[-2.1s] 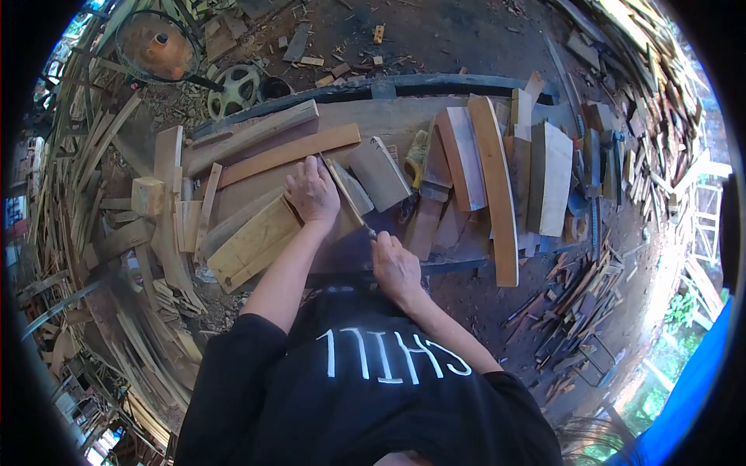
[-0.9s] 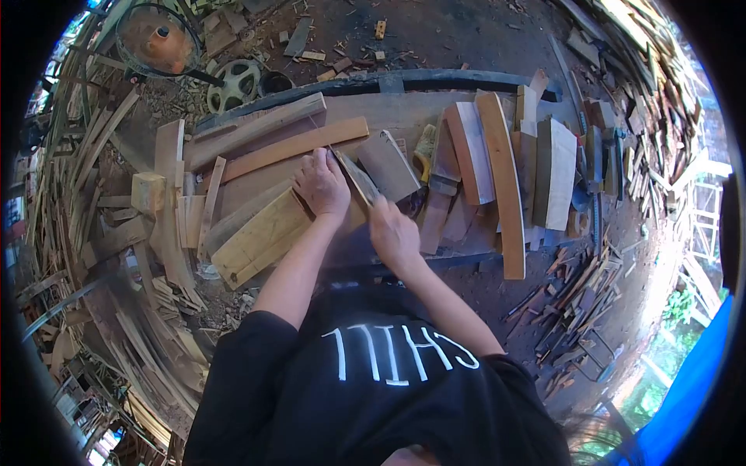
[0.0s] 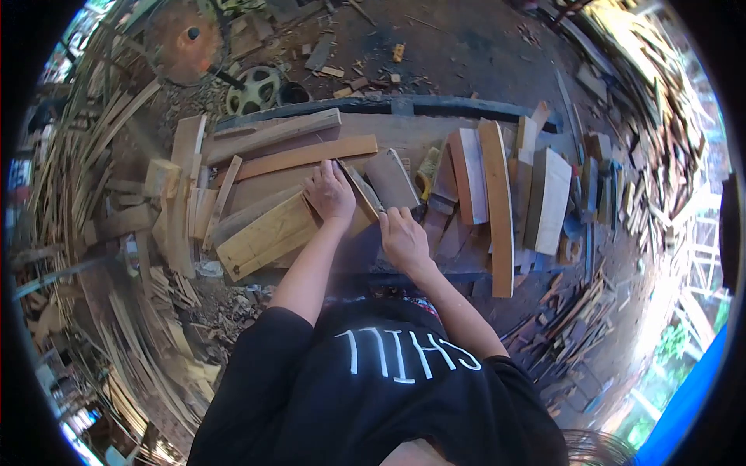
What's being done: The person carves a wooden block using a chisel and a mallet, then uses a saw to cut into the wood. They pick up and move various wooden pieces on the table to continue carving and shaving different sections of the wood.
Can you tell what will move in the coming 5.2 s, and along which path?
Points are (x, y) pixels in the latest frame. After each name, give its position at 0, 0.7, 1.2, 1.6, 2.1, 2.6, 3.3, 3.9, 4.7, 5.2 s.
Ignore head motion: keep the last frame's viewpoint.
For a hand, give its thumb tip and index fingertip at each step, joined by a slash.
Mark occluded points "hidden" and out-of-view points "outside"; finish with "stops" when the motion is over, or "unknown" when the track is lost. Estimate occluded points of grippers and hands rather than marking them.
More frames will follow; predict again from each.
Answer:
thin metal hand file with handle: (360, 188) (365, 203) (368, 199) (363, 198) (365, 198) (353, 187) (356, 190) (364, 196) (359, 192) (340, 176)
right hand: (383, 217)/(392, 220) (395, 245)/(405, 249) (401, 229)/(410, 232) (398, 234)/(400, 227) (401, 235)/(408, 234) (383, 213)/(386, 210) (385, 216)/(390, 215) (396, 225)/(398, 224) (393, 221)/(394, 218) (372, 204)/(376, 202)

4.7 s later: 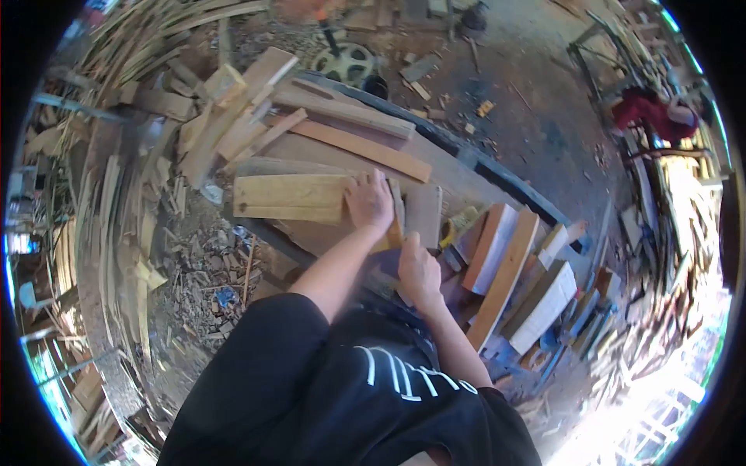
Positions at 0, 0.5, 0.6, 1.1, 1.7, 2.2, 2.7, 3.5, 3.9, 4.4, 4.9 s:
thin metal hand file with handle: (395, 207) (389, 184) (392, 196) (397, 208) (393, 192) (397, 215) (391, 190) (390, 183) (388, 177) (397, 210) (396, 201)
right hand: (409, 249)/(412, 248) (401, 225)/(405, 224) (403, 239)/(408, 239) (408, 251)/(413, 253) (403, 236)/(409, 236) (412, 257)/(415, 256) (403, 224)/(408, 223) (405, 232)/(408, 232) (403, 227)/(406, 227) (410, 248)/(415, 247) (410, 241)/(414, 239)

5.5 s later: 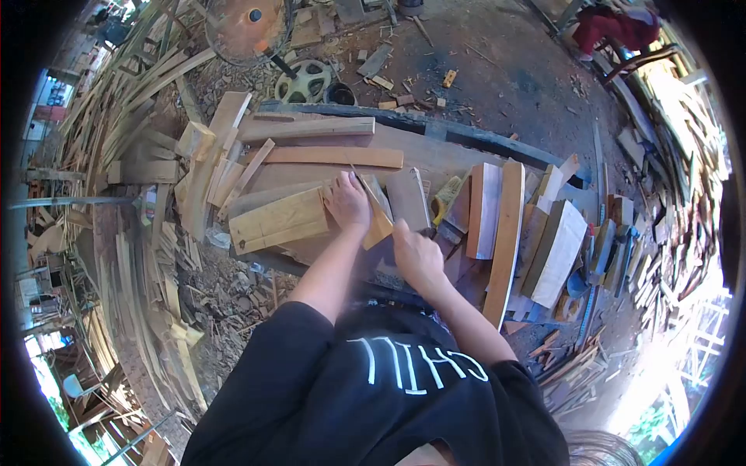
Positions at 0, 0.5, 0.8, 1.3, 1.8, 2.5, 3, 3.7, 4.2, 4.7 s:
thin metal hand file with handle: (374, 200) (378, 187) (381, 199) (381, 194) (376, 186) (385, 193) (379, 193) (361, 173) stops
left hand: (353, 174)/(348, 179) (371, 179)/(365, 182) (367, 174)/(361, 176) (366, 174)/(360, 178) (363, 171)/(359, 173) (360, 169)/(357, 171) (354, 170)/(350, 176) stops
right hand: (401, 237)/(404, 235) (394, 230)/(396, 228) (401, 248)/(404, 245) (395, 236)/(402, 237) (399, 232)/(402, 229) (406, 229)/(407, 228) (400, 230)/(410, 231) (387, 205)/(394, 207) (379, 202)/(387, 205) (380, 213)/(390, 214)

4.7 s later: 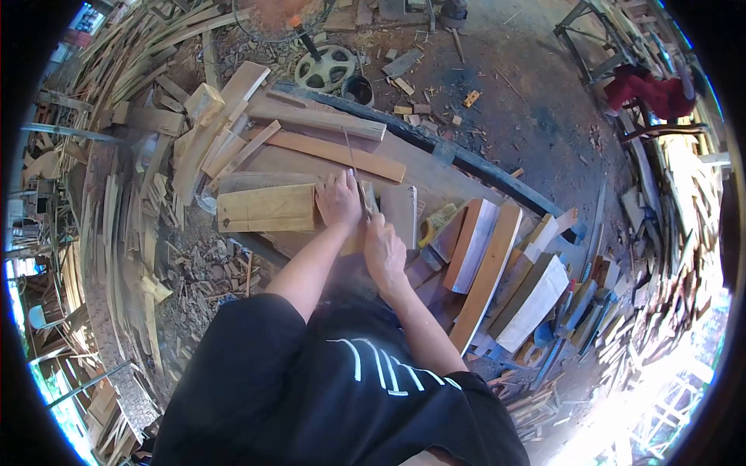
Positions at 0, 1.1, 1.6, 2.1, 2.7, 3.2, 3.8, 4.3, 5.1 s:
thin metal hand file with handle: (358, 183) (360, 194) (365, 212) (357, 186) (366, 205) (360, 193) (364, 207) (359, 190) (365, 206)
right hand: (368, 227)/(377, 230) (370, 238)/(378, 239) (380, 250)/(388, 252) (372, 222)/(379, 225) (376, 234)/(385, 237) (373, 220)/(381, 223) (379, 240)/(388, 244) (375, 223)/(383, 226) (374, 239)/(382, 243)

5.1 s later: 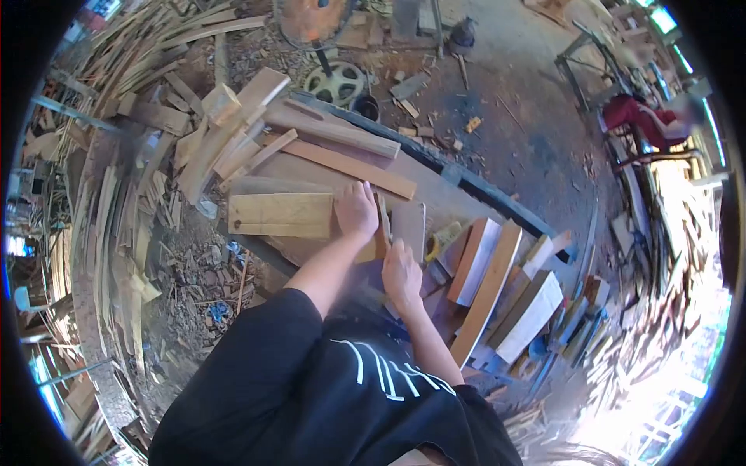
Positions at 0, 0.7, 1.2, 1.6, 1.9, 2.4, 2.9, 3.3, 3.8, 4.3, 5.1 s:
thin metal hand file with handle: (382, 218) (382, 213) (385, 229) (384, 225) (384, 223) (384, 213) (379, 198) (387, 213) (386, 213) (376, 189) (381, 201)
right hand: (389, 249)/(396, 254) (389, 242)/(396, 245) (395, 255)/(400, 256) (393, 260)/(399, 262) (393, 255)/(401, 258) (393, 242)/(401, 246) (393, 233)/(398, 234) (398, 242)/(404, 244) (397, 242)/(402, 243) (387, 226)/(395, 230) (396, 247)/(402, 248)

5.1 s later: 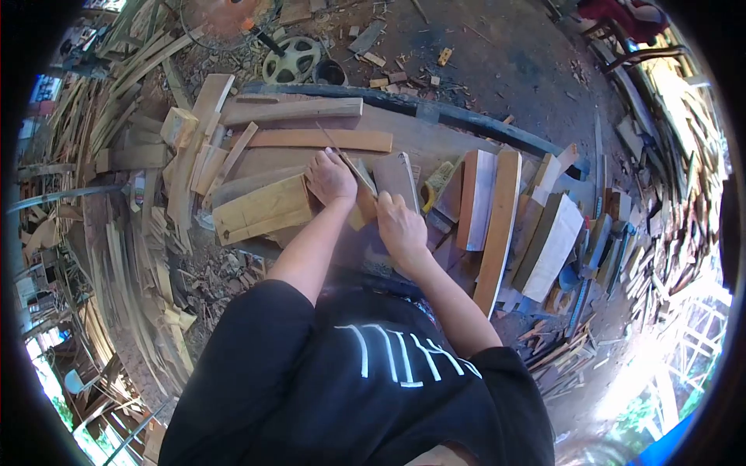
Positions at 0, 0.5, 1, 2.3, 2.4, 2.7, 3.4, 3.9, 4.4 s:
thin metal hand file with handle: (351, 165) (364, 180) (347, 159) (370, 201) (366, 200) (372, 201) (357, 175) (357, 174) (354, 167)
right hand: (382, 209)/(388, 208) (398, 220)/(401, 219) (380, 197)/(383, 195) (388, 244)/(395, 248) (382, 246)/(391, 249) (388, 245)/(397, 247) (380, 226)/(380, 217) (379, 223)/(379, 216) (378, 212)/(377, 204)

